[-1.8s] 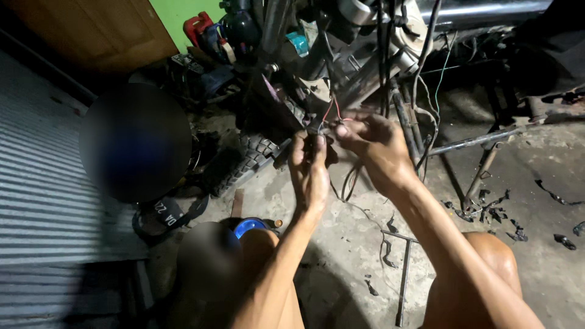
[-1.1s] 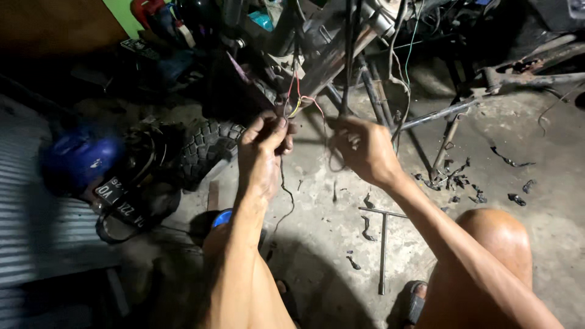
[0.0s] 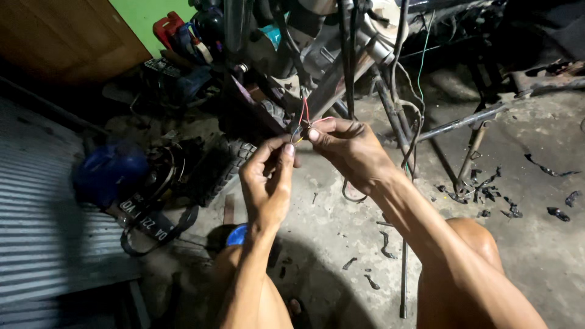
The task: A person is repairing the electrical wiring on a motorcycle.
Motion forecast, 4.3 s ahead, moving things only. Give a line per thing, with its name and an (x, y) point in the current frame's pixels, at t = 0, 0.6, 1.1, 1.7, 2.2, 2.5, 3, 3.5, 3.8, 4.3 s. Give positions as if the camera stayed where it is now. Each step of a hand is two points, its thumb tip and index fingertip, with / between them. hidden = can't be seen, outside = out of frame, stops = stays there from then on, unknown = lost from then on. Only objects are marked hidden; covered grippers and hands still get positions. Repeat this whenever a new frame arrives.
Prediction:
short red wires: (304, 109) (298, 111) (300, 110) (306, 111) (292, 119) (297, 113) (294, 116) (290, 120) (301, 116) (304, 113)
looped black cable with thin wire ends: (353, 189) hidden hidden (359, 201) (346, 188) (338, 180) (350, 197) (364, 217) (361, 196) (359, 188)
left hand: (289, 147)/(298, 140) (285, 148)/(294, 141) (288, 149)/(296, 141) (294, 152)/(302, 143) (281, 155)/(286, 146) (287, 154)/(292, 147) (285, 155)/(291, 149) (283, 152)/(290, 145) (289, 153)/(296, 151) (289, 145)/(295, 144)
right hand: (301, 132)/(303, 128) (304, 131)/(306, 136) (297, 137)/(304, 131) (309, 125)/(311, 126) (340, 114)/(333, 127) (337, 113)/(333, 117) (316, 147)/(316, 141) (297, 137)/(290, 129) (298, 135)/(298, 133) (304, 139)/(304, 139)

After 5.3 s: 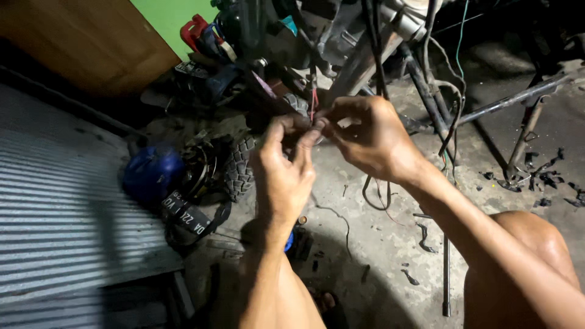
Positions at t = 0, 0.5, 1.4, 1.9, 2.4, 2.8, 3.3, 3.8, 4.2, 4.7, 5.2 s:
short red wires: (314, 101) (322, 99) (331, 98) (328, 98) (318, 96) stops
looped black cable with thin wire ends: (377, 196) (367, 185) (351, 165) (356, 177) (370, 164) (372, 149) (358, 220) (418, 190) stops
left hand: (313, 131)/(309, 127) (314, 126)/(310, 119) (310, 152)/(314, 148) (325, 105)/(328, 104) (320, 107)/(318, 110) (358, 174)/(355, 171) (201, 155)/(214, 146) (379, 278)/(376, 260) (364, 195)/(358, 209) (395, 289)/(401, 294) (402, 305)/(404, 307)
right hand: (314, 122)/(315, 133) (314, 124)/(316, 125) (333, 114)/(325, 110) (328, 132)/(329, 124) (341, 148)/(341, 141) (375, 117)/(374, 117) (353, 208)/(356, 227) (380, 226)/(376, 230) (391, 215)/(395, 214) (408, 277)/(407, 292) (414, 300)/(418, 306)

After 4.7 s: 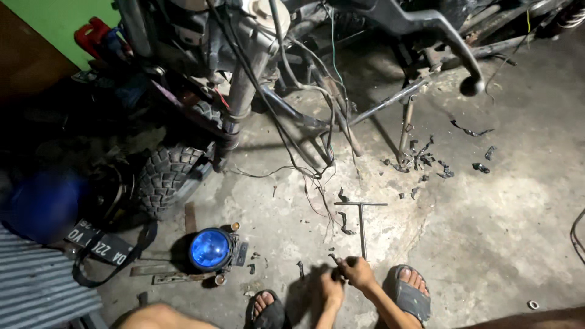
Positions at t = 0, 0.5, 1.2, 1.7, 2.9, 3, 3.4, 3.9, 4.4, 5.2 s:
dark cable with yellow wire tip: (348, 128) (348, 128) (360, 111) (360, 124) (401, 162) (407, 162) (426, 158) (483, 142) (465, 126) (448, 127)
gray cable with green and orange wires: (322, 90) (322, 90) (349, 64) (339, 74) (341, 86) stops
left hand: (333, 272)/(338, 275) (340, 285)/(342, 287) (355, 103)/(350, 101) (352, 107)/(355, 108) (385, 126)/(381, 131) (379, 120)/(377, 126) (372, 108)/(373, 113) (459, 202)/(446, 170) (398, 191)/(408, 177) (398, 184)/(396, 191)
right hand: (339, 257)/(340, 271) (349, 277)/(352, 283) (348, 122)/(346, 114) (362, 139)/(354, 142) (403, 214)/(393, 202) (413, 221)/(400, 205) (435, 242)/(407, 188) (425, 194)/(430, 154) (416, 195)/(408, 172) (405, 205)/(401, 210)

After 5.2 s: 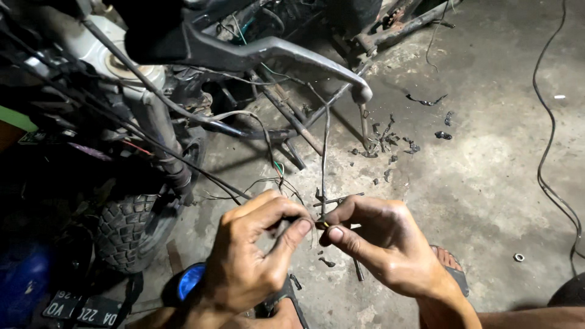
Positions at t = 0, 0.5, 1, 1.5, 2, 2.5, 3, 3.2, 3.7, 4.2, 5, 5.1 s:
dark cable with yellow wire tip: (324, 164) (298, 167) (296, 161) (294, 164) (289, 164) (299, 168) (292, 166) (295, 172) (315, 180) (309, 172) (297, 169) (293, 169)
left hand: (307, 223)/(309, 228) (306, 202)/(306, 213) (304, 192)/(310, 198) (297, 193)/(311, 203) (295, 195)/(302, 204) (298, 203)/(306, 203) (292, 191)/(301, 190) (293, 191)/(299, 189) (309, 226)/(310, 212) (310, 228)/(309, 217) (280, 145)/(284, 142) (283, 140)/(286, 137)
right hand: (327, 236)/(329, 238) (306, 243)/(300, 234) (318, 236)/(315, 228) (312, 245)/(320, 239) (310, 243)/(314, 237) (306, 254)/(313, 254) (295, 250)/(304, 252) (299, 252)/(300, 248) (319, 198)/(313, 196) (308, 182)/(299, 177) (304, 185)/(289, 189) (303, 187)/(288, 191)

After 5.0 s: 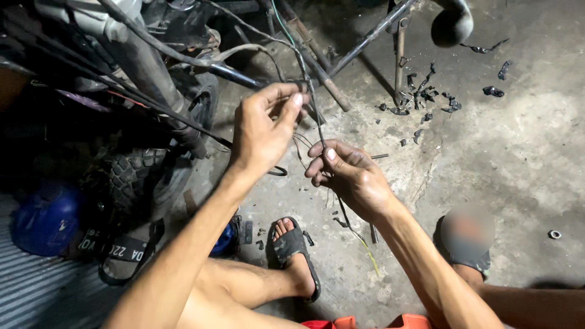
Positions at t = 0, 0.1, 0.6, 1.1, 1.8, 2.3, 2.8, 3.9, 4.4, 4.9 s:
dark cable with yellow wire tip: (320, 130) (316, 130) (323, 138) (289, 136) (336, 149) (343, 156) (340, 152) (334, 156) (352, 142) (364, 153)
left hand: (301, 100)/(306, 96) (305, 93)/(309, 89) (313, 80)/(315, 83) (254, 67)/(255, 65) (356, 244)/(332, 205) (334, 240)/(332, 248) (353, 256)/(349, 259) (323, 213)/(322, 209) (380, 198)/(377, 182) (367, 199)/(369, 197)
right hand: (327, 149)/(309, 152) (327, 151)/(308, 155) (334, 177)/(310, 162) (335, 237)/(309, 208) (345, 222)/(323, 212) (365, 208)/(361, 204) (377, 229)/(365, 226) (336, 231)/(332, 225) (384, 207)/(376, 217) (389, 215)/(385, 215)

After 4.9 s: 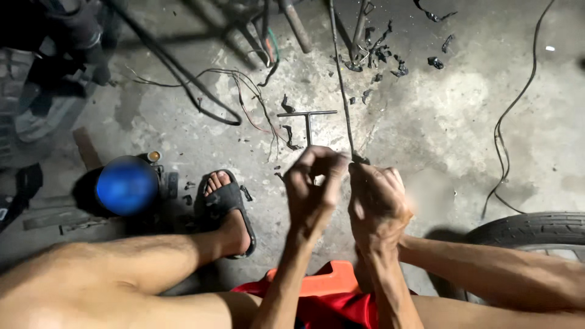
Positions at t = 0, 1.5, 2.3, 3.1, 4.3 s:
dark cable with yellow wire tip: (344, 96) (319, 93) (320, 91) (314, 92) (315, 89)
left hand: (344, 150)/(342, 148) (336, 142)/(323, 120) (330, 150)/(330, 141) (353, 150)/(339, 124) (315, 141)/(296, 120)
right hand: (357, 170)/(352, 171) (333, 160)/(327, 157) (341, 150)/(336, 156) (329, 156)/(321, 160) (330, 153)/(320, 158)

